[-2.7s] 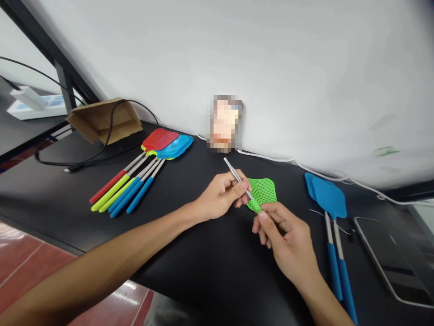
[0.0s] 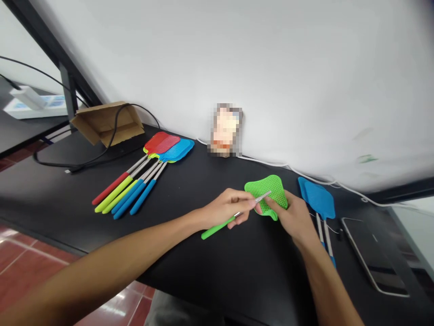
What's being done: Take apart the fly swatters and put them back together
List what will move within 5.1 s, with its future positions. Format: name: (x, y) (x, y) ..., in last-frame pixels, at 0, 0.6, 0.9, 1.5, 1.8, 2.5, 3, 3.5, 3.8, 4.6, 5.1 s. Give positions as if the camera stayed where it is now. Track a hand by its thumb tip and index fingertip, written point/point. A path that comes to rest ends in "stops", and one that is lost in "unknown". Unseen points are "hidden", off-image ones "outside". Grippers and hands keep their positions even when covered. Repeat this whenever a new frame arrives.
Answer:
green fly swatter head: (267, 194) (290, 180) (296, 180) (295, 181) (288, 188) (298, 186) (294, 194) (270, 154) (249, 159) (321, 200) (321, 200)
metal swatter handle with green grip: (235, 216) (229, 219) (230, 220) (230, 221) (226, 223) (227, 223) (243, 215) (229, 212) (263, 221) (300, 243) (330, 260)
blue fly swatter head: (178, 150) (178, 150) (178, 150) (178, 150) (178, 150) (178, 150) (178, 150) (178, 150) (178, 150) (178, 150) (169, 147)
left hand: (256, 200)/(260, 211) (258, 206)/(264, 206) (258, 207)/(264, 208) (259, 206)/(263, 206) (259, 205)/(261, 208) (260, 207)/(265, 219) (258, 212)/(253, 227) (255, 193)/(256, 196) (257, 193)/(261, 203) (143, 183)/(137, 179) (143, 176)/(133, 181)
right hand: (263, 196)/(268, 196) (281, 195)/(279, 205) (287, 192)/(282, 203) (281, 193)/(278, 203) (273, 196)/(270, 210) (295, 191)/(296, 194) (292, 199)/(290, 195) (269, 202)/(257, 204) (268, 232)/(261, 221) (308, 215)/(307, 208) (261, 202)/(254, 205)

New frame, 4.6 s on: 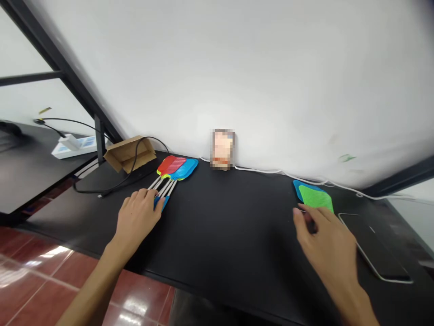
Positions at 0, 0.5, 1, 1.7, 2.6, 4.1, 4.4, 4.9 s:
metal swatter handle with green grip: (299, 236) (326, 247) stops
blue fly swatter head: (185, 168) (179, 168) (119, 154) (206, 158) (222, 159) (264, 186) (287, 205) (280, 192)
metal swatter rod: hidden (164, 189) (161, 197) (232, 186) (241, 196) (236, 236) (240, 245) (235, 236)
blue swatter grip: hidden hidden (191, 227) (246, 207) (259, 231) hidden hidden hidden
left hand: (161, 199)/(156, 196) (161, 193)/(152, 198) (177, 212)/(173, 210) (238, 187)/(240, 191) (246, 195)/(246, 199) (253, 209)/(252, 222) (263, 224)/(260, 240) (257, 220)/(253, 232)
right hand: (297, 210)/(298, 206) (259, 205)/(255, 208) (253, 214)/(246, 212) (247, 212)/(239, 213) (250, 210)/(247, 226) (262, 201)/(261, 207) (264, 201)/(256, 200) (285, 195)/(279, 199)

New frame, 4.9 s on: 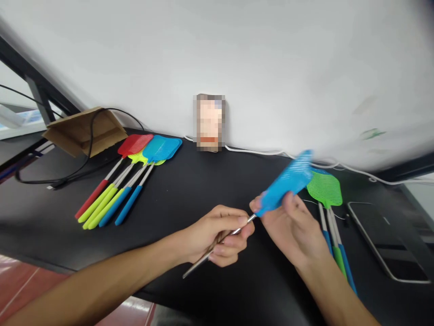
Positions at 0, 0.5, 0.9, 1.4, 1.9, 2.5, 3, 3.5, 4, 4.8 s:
blue fly swatter head: (286, 184) (264, 182) (243, 183) stops
metal swatter rod: (219, 244) (206, 208) (207, 215) (211, 219) (211, 212) (210, 186) (212, 173) (215, 175) (219, 188) (222, 176)
blue swatter grip: hidden (276, 216) (273, 203) (268, 199) (269, 198) (263, 196) (258, 212) (263, 214) (253, 220) (213, 224)
left hand: (251, 222)/(243, 239) (226, 184)/(219, 186) (221, 189)/(220, 190) (220, 199)/(212, 206) (225, 200)/(212, 204) (215, 168)/(217, 181) (210, 164)/(214, 169) (215, 169)/(220, 173) (236, 197)/(238, 201) (225, 179)/(228, 194)
right hand: (292, 188)/(282, 192) (271, 184)/(276, 175) (263, 196)/(265, 193) (268, 202)/(276, 209) (268, 198)/(273, 202) (261, 197)/(263, 197) (252, 214)/(251, 207) (255, 212)/(255, 207) (248, 219)/(244, 216) (255, 196)/(255, 200)

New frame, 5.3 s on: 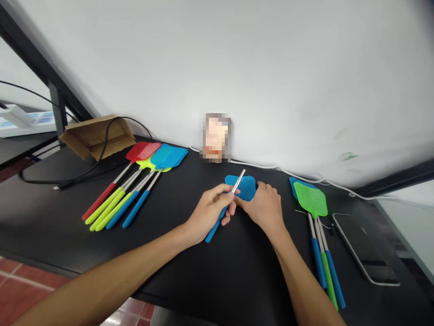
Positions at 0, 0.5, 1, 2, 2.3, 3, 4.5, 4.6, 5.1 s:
blue fly swatter head: (241, 187) (273, 175) (290, 168) (282, 179) (259, 162) (283, 184) (305, 194) (309, 194) (309, 194)
metal swatter rod: (235, 187) (246, 199) (249, 205) (240, 204) (233, 207) (240, 212) (320, 228) stops
blue swatter grip: (216, 225) hidden hidden hidden (204, 252) hidden hidden hidden hidden
blue fly swatter head: (170, 157) (170, 157) (170, 157) (170, 157) (170, 157) (170, 157) (170, 157) (170, 157) (160, 154)
metal swatter rod: (153, 181) (153, 181) (153, 181) (153, 181) (153, 181) (153, 181) (153, 181) (153, 181) (136, 183)
left hand: (238, 192)/(242, 194) (244, 207)/(246, 211) (248, 211)/(249, 214) (244, 207)/(243, 214) (240, 200)/(243, 213) (247, 214)/(250, 226) (150, 193)/(146, 191) (150, 192)/(146, 193) (132, 192)/(132, 200)
right hand: (235, 196)/(256, 185) (275, 183)/(279, 194) (278, 188)/(279, 194) (261, 194)/(263, 209) (283, 181)/(262, 189) (267, 200)/(262, 213) (320, 239)/(324, 245) (321, 238)/(324, 244) (340, 245)/(336, 242)

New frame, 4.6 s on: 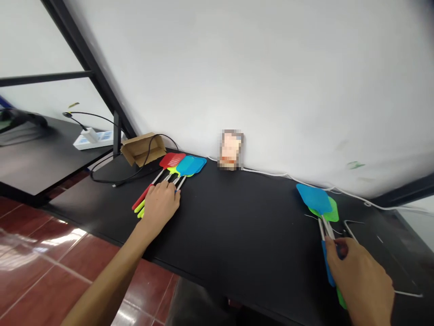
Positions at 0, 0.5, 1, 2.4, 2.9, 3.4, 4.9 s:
blue fly swatter head: (192, 165) (186, 161) (179, 165) (206, 152) (212, 137) (277, 181) (260, 194)
metal swatter rod: (181, 183) (171, 182) (213, 186) (231, 188) (210, 183) (252, 205) (215, 211)
blue swatter grip: hidden hidden (237, 203) (244, 210) (260, 208) (265, 216) (234, 233)
left hand: (179, 191)/(175, 192) (170, 188)/(168, 195) (228, 189)/(227, 193) (237, 188)/(239, 197) (212, 168)/(213, 178) (254, 207)/(260, 206) (231, 195)/(232, 188)
right hand: (329, 239)/(333, 246) (341, 240)/(341, 240) (245, 205)/(235, 211) (242, 210)/(236, 210) (258, 206)/(260, 210) (273, 190)/(268, 195) (230, 231)/(240, 233)

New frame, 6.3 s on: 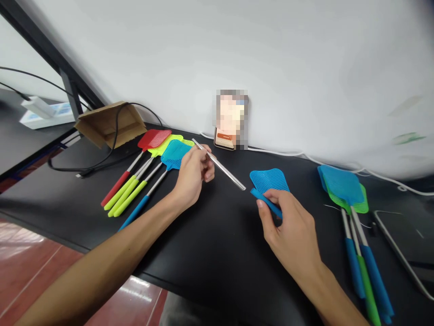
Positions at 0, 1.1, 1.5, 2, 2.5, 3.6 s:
blue fly swatter head: (269, 182) (269, 182) (269, 182) (269, 182) (268, 174) (291, 161)
metal swatter rod: (219, 165) (234, 174) (232, 178) (243, 184) (251, 198) (249, 197)
blue swatter grip: (267, 203) (269, 204) (269, 211) (224, 230) (205, 238) (208, 235)
left hand: (210, 152)/(209, 153) (237, 169)/(236, 172) (241, 175)/(238, 180) (247, 181)/(245, 205) (257, 201)/(256, 209) (256, 196)/(257, 198)
right hand: (261, 204)/(263, 201) (262, 205)/(264, 200) (262, 208)/(262, 210) (265, 197)/(264, 202) (264, 181)/(280, 184) (286, 178)/(278, 187)

